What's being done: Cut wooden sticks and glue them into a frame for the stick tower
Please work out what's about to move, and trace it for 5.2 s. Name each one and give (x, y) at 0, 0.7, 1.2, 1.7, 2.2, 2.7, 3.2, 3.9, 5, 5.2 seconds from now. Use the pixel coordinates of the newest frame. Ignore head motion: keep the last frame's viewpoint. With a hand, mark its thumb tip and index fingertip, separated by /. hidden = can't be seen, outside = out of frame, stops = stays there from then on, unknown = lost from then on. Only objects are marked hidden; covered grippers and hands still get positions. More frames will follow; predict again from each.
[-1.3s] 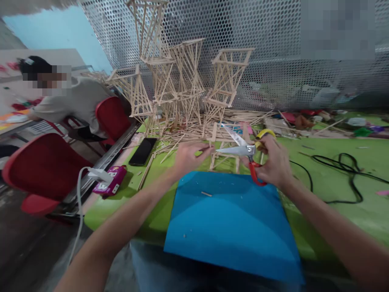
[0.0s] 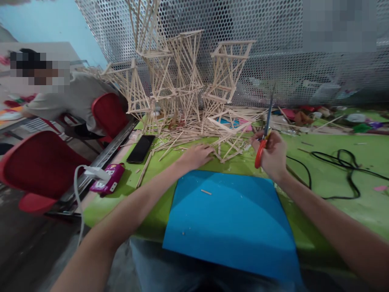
red and yellow handled scissors: (265, 137) (250, 148) (240, 154) (245, 149) (229, 154) (234, 161) (235, 161) (236, 158) (237, 156) (236, 154)
short wooden stick: hidden hidden hidden hidden (207, 155) (215, 155) (215, 153) (211, 141) (208, 144) (211, 149)
left hand: (212, 156)/(212, 152) (205, 145)/(208, 143) (206, 151)/(209, 151) (202, 153)/(207, 154) (207, 153)/(214, 152) (208, 160)/(218, 156) (211, 158)/(217, 158) (211, 143)/(215, 149) (209, 148)/(209, 151) (209, 155)/(215, 152)

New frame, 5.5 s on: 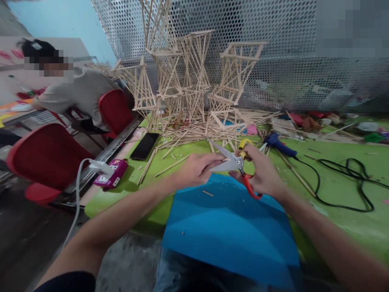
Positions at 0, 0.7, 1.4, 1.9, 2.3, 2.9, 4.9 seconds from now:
short wooden stick: (224, 161) (223, 158) (218, 144) (221, 146) (221, 148) (214, 146) hidden
left hand: (216, 165)/(224, 163) (211, 164)/(224, 160) (216, 149)/(220, 147) (220, 151)/(221, 156) (219, 152)/(221, 152) (213, 149)/(215, 152) (201, 186)/(195, 173)
right hand: (230, 171)/(238, 161) (234, 173)/(244, 170) (226, 173)/(227, 164) (229, 171)/(224, 166) (228, 167)/(235, 173) (229, 169)/(242, 178) unknown

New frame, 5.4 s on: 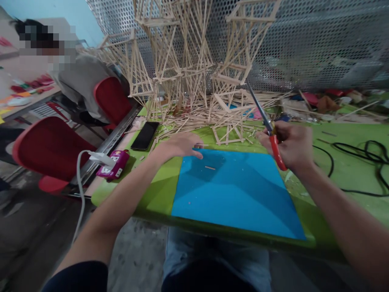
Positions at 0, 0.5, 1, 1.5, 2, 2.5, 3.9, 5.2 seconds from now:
red and yellow handled scissors: hidden hidden (247, 147) (245, 150) (245, 151) (249, 151) (249, 151) (251, 157)
short wooden stick: (203, 147) (224, 133) (230, 144) (231, 147) (229, 146) (228, 146) (219, 137) (228, 157)
left hand: (204, 158)/(200, 150) (222, 137)/(225, 135) (223, 151)/(231, 146) (225, 153)/(231, 149) (214, 151)/(228, 145) (220, 152)/(228, 149) (223, 140)/(222, 148) (232, 168)/(226, 165)

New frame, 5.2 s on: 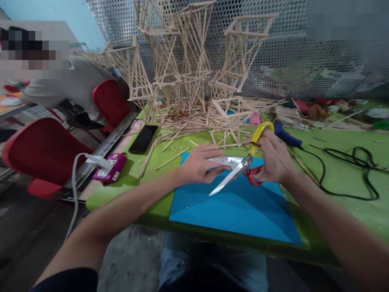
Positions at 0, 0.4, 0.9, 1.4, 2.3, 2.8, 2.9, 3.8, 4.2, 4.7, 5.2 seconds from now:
red and yellow handled scissors: (247, 161) (249, 161) (248, 161) (247, 157) (244, 152) (245, 154) (245, 155) (241, 153) stops
short wooden stick: (226, 161) (226, 161) (225, 160) (226, 153) (217, 144) (219, 132) (219, 132) (217, 131) (216, 132) (216, 133) (219, 135)
left hand: (230, 172)/(224, 169) (224, 167)/(226, 168) (215, 168)/(224, 162) (228, 175)/(230, 146) (223, 149)/(224, 138) (219, 136)/(218, 143) (218, 136)/(219, 142) (213, 135)/(217, 140) (214, 136)/(215, 138) (213, 138)/(215, 140) (218, 138)/(220, 137)
right hand: (242, 164)/(242, 144) (249, 163)/(247, 151) (249, 163)/(249, 156) (250, 162)/(255, 159) (249, 158)/(255, 160) (245, 157)/(246, 158) (242, 156)/(247, 158) (234, 157)/(251, 171) (232, 159)/(249, 174) (231, 165)/(251, 172) (232, 163)/(241, 164)

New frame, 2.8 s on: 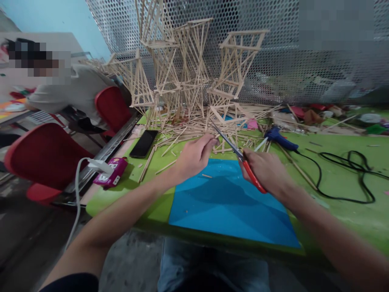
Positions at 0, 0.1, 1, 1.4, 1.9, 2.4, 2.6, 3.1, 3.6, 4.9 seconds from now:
left hand: (216, 141)/(216, 147) (216, 141)/(217, 147) (211, 140)/(215, 144) (212, 141)/(213, 143) (211, 143)/(213, 145) (216, 143)/(218, 142) (216, 145)/(219, 143) (214, 145)/(217, 142) (211, 146)/(215, 143) (209, 145)/(210, 145)
right hand: (243, 161)/(244, 162) (240, 160)/(244, 162) (232, 161)/(248, 175) (230, 163)/(247, 178) (229, 169)/(249, 176) (230, 167)/(239, 168) (230, 172)/(234, 171) (232, 164)/(242, 177) (231, 163)/(248, 178) (232, 168)/(245, 176)

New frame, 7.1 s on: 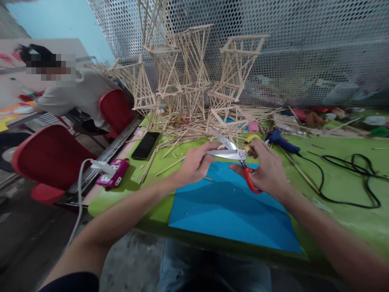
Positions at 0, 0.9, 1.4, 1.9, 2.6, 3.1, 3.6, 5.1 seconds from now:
red and yellow handled scissors: (241, 154) (242, 163) (250, 149) (269, 137) (240, 157) (246, 160) stops
short wooden stick: (220, 146) (221, 143) (213, 137) (211, 136) (216, 149) (221, 153) (221, 155) (222, 158)
left hand: (214, 152)/(221, 150) (219, 150)/(221, 150) (210, 142)/(219, 147) (209, 141)/(217, 141) (216, 154)/(220, 152) (219, 157)/(222, 159) (218, 156)/(221, 158) (219, 161)/(222, 161)
right hand: (229, 164)/(247, 155) (236, 169)/(247, 175) (240, 153)/(239, 167) (251, 142)/(261, 143) (229, 171)/(249, 164) (236, 167)/(260, 170) (235, 167)/(243, 153) (237, 167)/(243, 154)

